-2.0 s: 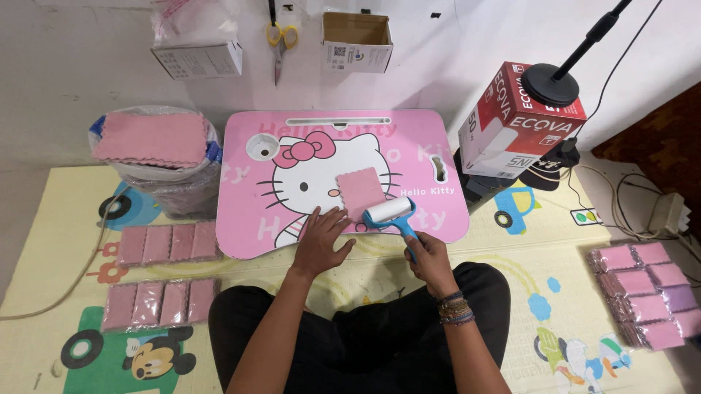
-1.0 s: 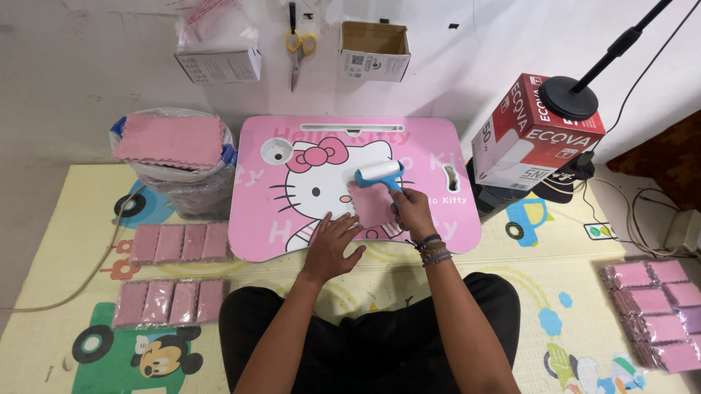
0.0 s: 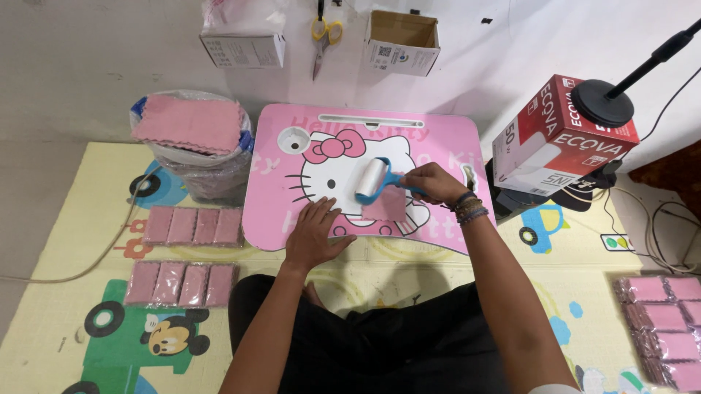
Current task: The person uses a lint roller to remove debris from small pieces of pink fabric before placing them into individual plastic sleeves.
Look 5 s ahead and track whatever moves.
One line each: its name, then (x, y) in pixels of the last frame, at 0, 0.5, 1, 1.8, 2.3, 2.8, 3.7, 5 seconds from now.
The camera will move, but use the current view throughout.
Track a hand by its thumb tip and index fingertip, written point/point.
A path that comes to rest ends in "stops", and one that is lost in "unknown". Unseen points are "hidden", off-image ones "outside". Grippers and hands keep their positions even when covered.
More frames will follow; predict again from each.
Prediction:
blue lint roller: (384, 181) (413, 203) (375, 194) (360, 178) (470, 37) (407, 45) stops
left hand: (355, 238)/(340, 212) (354, 238)/(340, 211) (346, 228)/(330, 203) (320, 213)/(310, 188) (319, 213)/(314, 192) (321, 211)/(317, 191) (368, 252)/(362, 209) (377, 213)/(367, 216)
right hand: (403, 180)/(402, 189) (438, 201)/(435, 208) (397, 196)/(394, 202) (377, 181)/(360, 183) (452, 79)/(448, 57) (413, 60)/(407, 69) (394, 239)/(383, 205) (404, 212)/(416, 195)

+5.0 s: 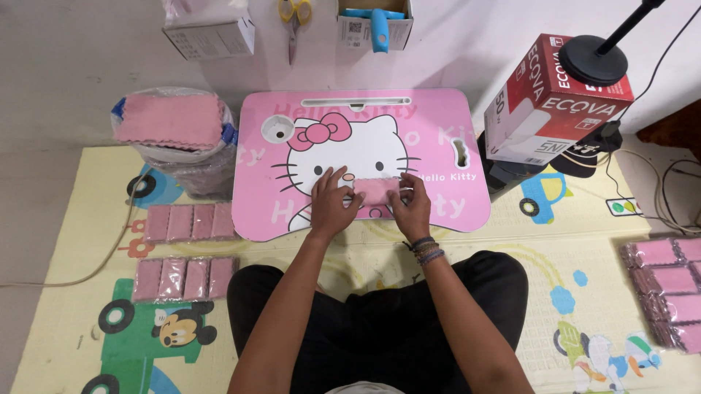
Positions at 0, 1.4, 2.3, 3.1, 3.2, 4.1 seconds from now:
left hand: (364, 196)/(355, 199) (363, 193)/(353, 201) (362, 201)/(351, 192) (368, 221)/(368, 194) (369, 223)/(369, 197) (372, 224)/(351, 176)
right hand: (392, 193)/(403, 174) (390, 189)/(391, 186) (375, 199)/(385, 178) (385, 192)/(387, 164) (400, 189)/(405, 164) (406, 35)/(380, 60)

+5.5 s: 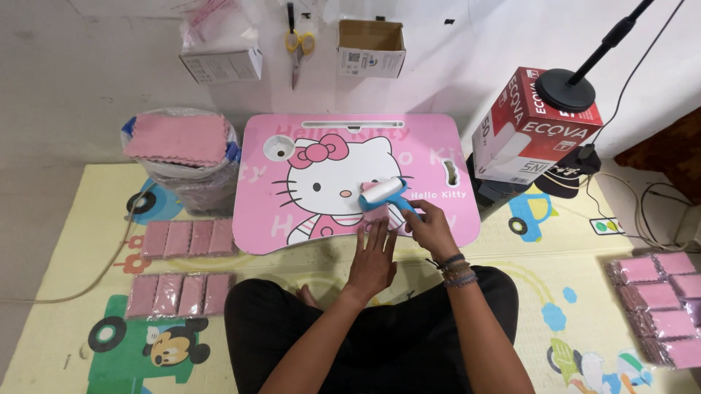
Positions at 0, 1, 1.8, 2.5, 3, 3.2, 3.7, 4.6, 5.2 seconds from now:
blue lint roller: (390, 197) (391, 206) (377, 184) (391, 178) (387, 190) (382, 189) (372, 174) (375, 176) (390, 200)
left hand: (394, 265)/(395, 231) (391, 302)/(401, 271) (396, 313)/(408, 280) (367, 271)/(391, 236) (374, 265)/(391, 233) (374, 268)/(391, 238) (371, 266)/(387, 237) (366, 268)/(383, 240) (364, 302)/(389, 275)
right hand: (404, 211)/(404, 205) (412, 211)/(410, 206) (388, 197)/(389, 188) (410, 183)/(411, 175) (407, 202)/(407, 193) (401, 198)/(400, 190) (392, 183)/(391, 173) (393, 186)/(394, 179) (409, 199)/(405, 194)

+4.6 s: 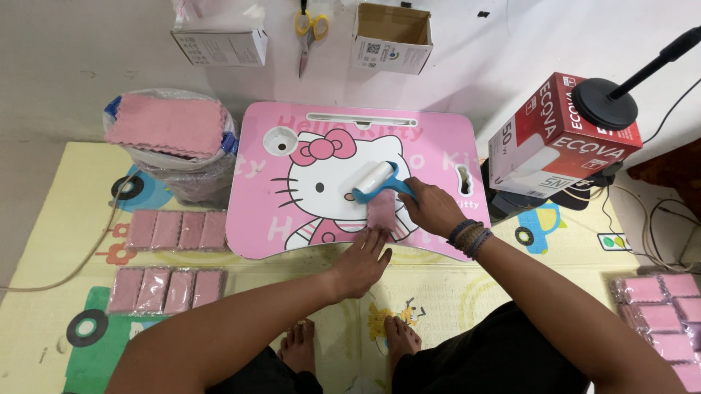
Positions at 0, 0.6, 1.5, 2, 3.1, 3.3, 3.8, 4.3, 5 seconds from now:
blue lint roller: (384, 183) (400, 211) (398, 188) (390, 190) (388, 166) (406, 157) outside (403, 34) (396, 44)
left hand: (368, 281)/(388, 252) (363, 316)/(392, 289) (374, 284)/(397, 253) (368, 285)/(393, 253) (340, 274)/(364, 245) (344, 263)/(357, 236) (326, 258)/(326, 206) stops
right hand: (404, 196)/(406, 188) (423, 215)/(418, 207) (423, 200)/(420, 189) (408, 202)/(409, 193) (394, 176)/(388, 179) (414, 159)/(408, 160) (440, 54)/(440, 29) (399, 62)/(390, 52) (399, 54)/(385, 59)

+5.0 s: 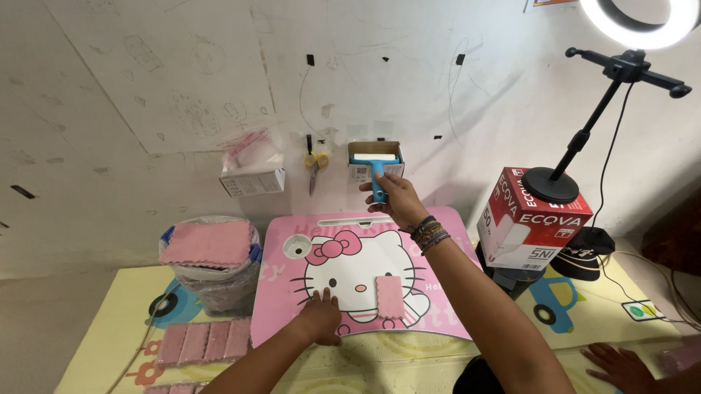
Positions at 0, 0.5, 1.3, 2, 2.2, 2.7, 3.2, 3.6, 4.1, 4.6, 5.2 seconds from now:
clear plastic sleeve: hidden hidden hidden hidden hidden hidden (370, 250) (376, 247) (367, 256) (376, 251) (371, 267)
left hand: (340, 346)/(335, 297) (339, 339)/(334, 298) (306, 295)/(309, 288) (247, 174)/(245, 160) (264, 168)/(264, 156) (258, 164)/(260, 160) (364, 247)/(367, 241) (355, 229)/(354, 222) (362, 266)/(354, 247) (361, 266)/(359, 250) (360, 261)/(357, 239)
right hand: (377, 173)/(368, 177) (425, 217)/(406, 222) (446, 289)/(436, 270) (438, 278)/(438, 272) (437, 274)/(438, 269) (438, 275)/(437, 270) (420, 265)/(419, 249) (395, 246)/(382, 227) (388, 258)/(383, 231) (405, 225)/(395, 242) (389, 255)/(391, 231)

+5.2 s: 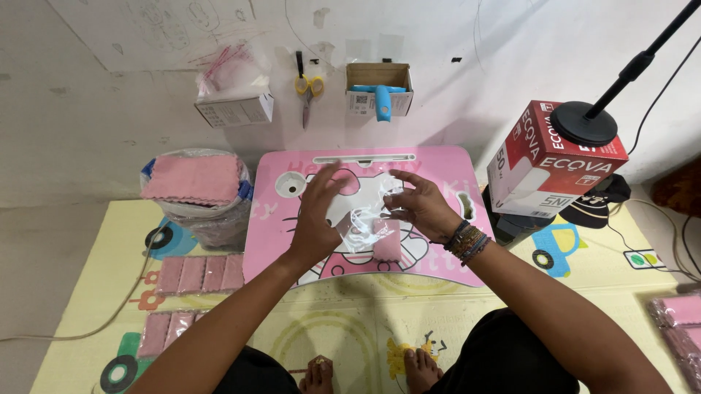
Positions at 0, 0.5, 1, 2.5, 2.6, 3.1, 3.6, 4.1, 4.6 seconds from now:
small pink cloth: (387, 240) (387, 240) (380, 235) (414, 173) (411, 173) (397, 186) (394, 188) (390, 192) (389, 195)
clear plastic sleeve: (367, 214) (354, 199) (350, 199) (359, 198) (360, 198) (360, 191) (355, 191) (357, 196) (357, 199)
left hand: (354, 208)/(351, 184) (351, 206)/(345, 190) (336, 197)/(331, 184) (350, 204)/(344, 194) (353, 203)/(347, 194) (350, 203)/(345, 186) (353, 201)/(352, 190) (339, 190)/(354, 186) (344, 189)/(359, 188)
right hand: (388, 201)/(391, 173) (379, 194)/(385, 171) (350, 244)/(381, 238) (414, 174)/(420, 162) (411, 173)/(417, 161) (396, 186)/(404, 174) (393, 186)/(402, 176) (392, 192)/(398, 160) (391, 196)/(395, 164)

